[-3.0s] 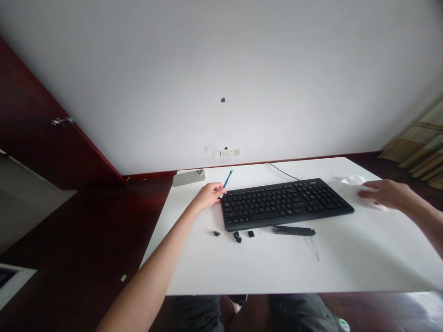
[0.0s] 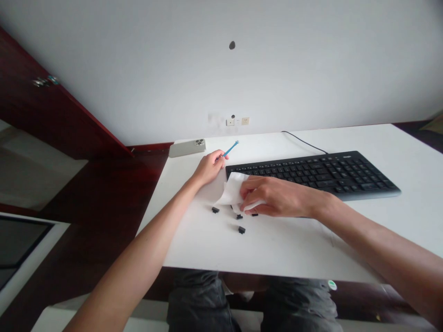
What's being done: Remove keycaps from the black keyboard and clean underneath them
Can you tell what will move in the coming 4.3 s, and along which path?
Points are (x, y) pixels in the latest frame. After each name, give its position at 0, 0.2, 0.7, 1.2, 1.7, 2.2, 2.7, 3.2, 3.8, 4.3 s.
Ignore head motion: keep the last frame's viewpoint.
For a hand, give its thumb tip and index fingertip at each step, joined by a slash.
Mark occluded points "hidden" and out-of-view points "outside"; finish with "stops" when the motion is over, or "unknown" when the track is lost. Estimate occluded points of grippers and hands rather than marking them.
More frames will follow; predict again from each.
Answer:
white tissue: (232, 190) (232, 195) (255, 191) (245, 195) (257, 197) (250, 198) (259, 197) (260, 197) (279, 163) (279, 172)
right hand: (249, 213)/(245, 217) (250, 208)/(246, 212) (263, 193)/(253, 197) (255, 203)/(243, 205) (268, 198)/(256, 202) (257, 197)/(248, 202) (265, 198)/(257, 201) (266, 196)/(260, 201) (279, 157)/(278, 156) (271, 169)/(273, 169)

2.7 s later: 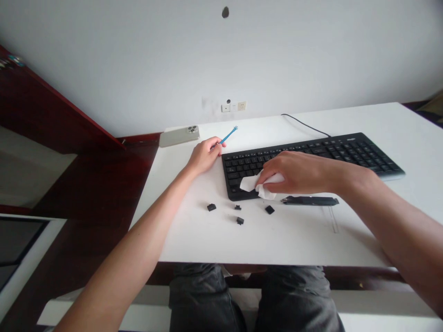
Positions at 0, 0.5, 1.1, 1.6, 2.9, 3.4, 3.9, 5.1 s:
white tissue: (258, 185) (258, 186) (278, 147) (275, 154) (256, 170) (250, 183) hidden (254, 180)
right hand: (264, 186)/(255, 189) (266, 185)/(258, 189) (280, 141)/(279, 140) (271, 154)/(273, 155) (241, 189)/(239, 197) (252, 187)/(248, 192) unknown

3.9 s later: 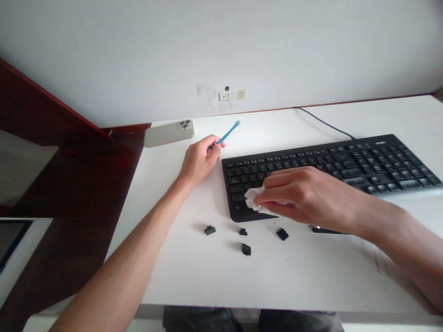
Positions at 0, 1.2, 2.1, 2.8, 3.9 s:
white tissue: hidden (265, 197) (250, 208) (312, 181) (276, 192)

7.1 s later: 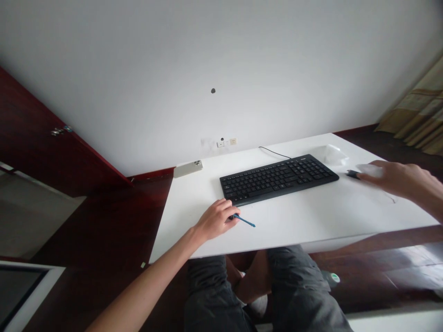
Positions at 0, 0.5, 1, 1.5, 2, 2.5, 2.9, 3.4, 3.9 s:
small blue brush: (244, 220) (214, 198) (209, 161) (214, 158) (217, 163) stops
white tissue: (371, 171) (285, 174) (227, 184) (238, 176) (239, 187) (234, 185) (233, 188) (224, 191) (228, 191)
black keycap puller: (360, 176) (369, 178) stops
left hand: (239, 219)/(239, 216) (212, 200)/(210, 201) (212, 163)/(210, 168) (214, 161)/(213, 166) (217, 166)/(217, 169) stops
right hand: (353, 172)/(365, 165) (278, 177)/(280, 172) (229, 191)/(226, 195) (239, 186)/(235, 188) (243, 199)/(241, 203) (244, 195)/(245, 202) (244, 196)/(243, 201) (235, 200)/(236, 207) (238, 201)/(240, 205)

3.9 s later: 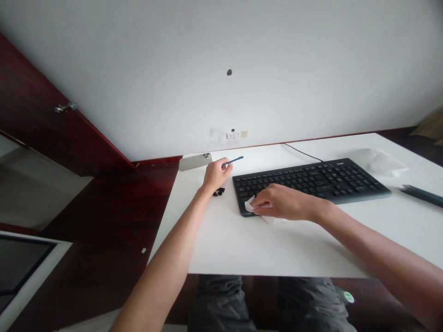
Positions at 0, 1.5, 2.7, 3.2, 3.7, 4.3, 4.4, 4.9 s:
small blue brush: (234, 160) (230, 159) (229, 149) (254, 162) (295, 149) (384, 187) stops
white tissue: (253, 206) (269, 182) (337, 205) (351, 216) stops
black keycap puller: (424, 195) (424, 195) (424, 195) (424, 195) (424, 195) (424, 195) (424, 195) (354, 136)
left hand: (232, 164)/(232, 168) (230, 167)/(232, 167) (225, 159)/(229, 164) (248, 170)/(248, 175) (243, 170)/(243, 167) (245, 175)/(245, 167) (253, 191)/(253, 169) (244, 171)/(247, 166)
right hand: (255, 210)/(256, 214) (263, 181)/(262, 183) (328, 202)/(322, 200) (251, 168)/(248, 164) (303, 159)/(292, 157) unknown

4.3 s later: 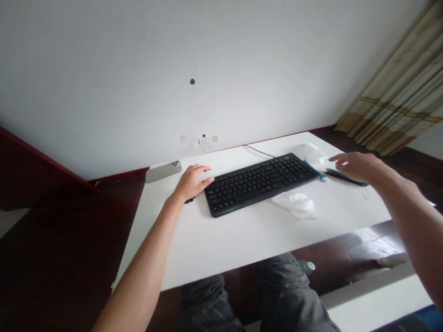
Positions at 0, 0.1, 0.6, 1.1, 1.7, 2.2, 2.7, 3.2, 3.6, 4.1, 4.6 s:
black keycap puller: (345, 177) (345, 177) (287, 136) (224, 167) (235, 170) (241, 180) (233, 189) (218, 200) (217, 199) (216, 198) (215, 201)
left hand: (213, 178)/(213, 171) (222, 192)/(220, 172) (212, 174)/(215, 170) (199, 169)/(205, 169) (206, 171)/(209, 178) (216, 190)/(210, 197) (209, 193)/(207, 195) (208, 198)/(209, 197) (204, 200)/(209, 199) (201, 201)/(207, 201) (207, 206)/(208, 204)

